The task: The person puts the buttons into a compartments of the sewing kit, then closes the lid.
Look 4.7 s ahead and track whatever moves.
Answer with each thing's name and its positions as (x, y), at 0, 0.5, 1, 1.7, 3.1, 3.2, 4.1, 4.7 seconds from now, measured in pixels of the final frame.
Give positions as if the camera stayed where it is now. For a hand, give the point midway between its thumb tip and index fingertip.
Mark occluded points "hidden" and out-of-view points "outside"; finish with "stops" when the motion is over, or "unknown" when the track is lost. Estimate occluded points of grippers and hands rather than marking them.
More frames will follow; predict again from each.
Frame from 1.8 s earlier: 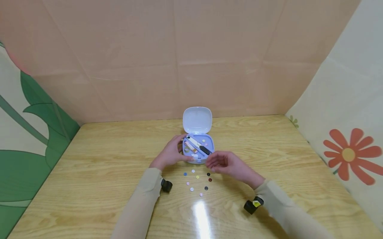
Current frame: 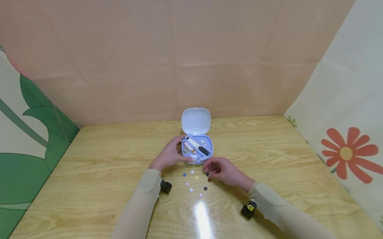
black button: (208, 175) (207, 175) (208, 175) (209, 176) (214, 166) (215, 164) (215, 146) (209, 141)
right hand: (214, 173) (213, 174) (213, 173) (214, 173) (221, 162) (221, 160) (222, 144) (217, 140)

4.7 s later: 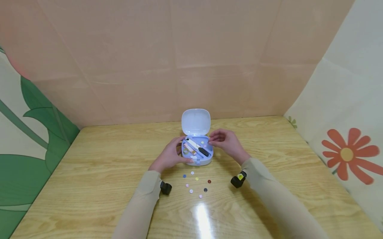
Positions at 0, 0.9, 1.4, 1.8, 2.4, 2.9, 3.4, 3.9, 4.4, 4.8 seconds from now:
right hand: (217, 140) (213, 141) (212, 141) (213, 141) (215, 141) (218, 142) (218, 148) (220, 156) (220, 165) (218, 172)

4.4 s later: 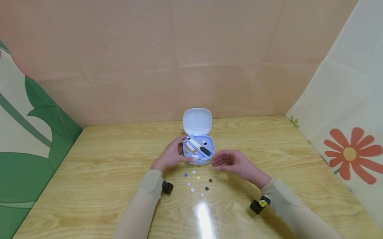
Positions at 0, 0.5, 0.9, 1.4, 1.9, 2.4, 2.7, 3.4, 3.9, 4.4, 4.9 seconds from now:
dark red button: (211, 181) (211, 181) (211, 181) (211, 181) (210, 180) (211, 180) (211, 181) (211, 181) (212, 180) (213, 176) (215, 168)
right hand: (221, 165) (219, 172) (218, 175) (218, 177) (217, 178) (217, 179) (217, 179) (218, 180) (219, 178) (220, 175) (222, 165)

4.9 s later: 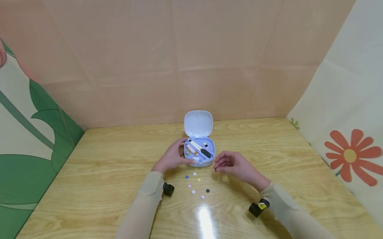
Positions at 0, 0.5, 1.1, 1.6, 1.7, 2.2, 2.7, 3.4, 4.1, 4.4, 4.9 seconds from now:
dark red button: (215, 169) (215, 163) (216, 149) (214, 143) (213, 142) (210, 142) (209, 145) (209, 147) stops
right hand: (223, 166) (223, 160) (224, 146) (222, 141) (221, 140) (218, 140) (217, 142) (216, 143) (217, 143) (217, 142) (219, 139)

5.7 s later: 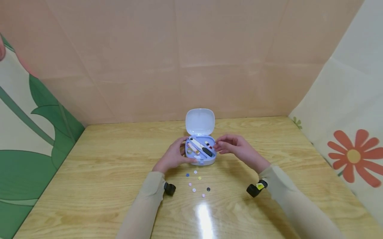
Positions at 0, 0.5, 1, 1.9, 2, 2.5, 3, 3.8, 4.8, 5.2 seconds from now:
right hand: (224, 143) (222, 152) (221, 161) (217, 182) (217, 183) (216, 185) (215, 187) stops

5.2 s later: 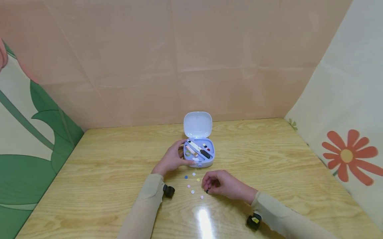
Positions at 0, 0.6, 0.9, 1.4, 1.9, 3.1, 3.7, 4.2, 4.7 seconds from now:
dark gray button: (207, 191) (208, 192) (208, 192) (208, 192) (209, 190) (212, 174) (216, 155) (214, 145) (212, 145)
right hand: (212, 190) (213, 191) (213, 191) (214, 191) (214, 189) (218, 171) (224, 152) (223, 143) (220, 143)

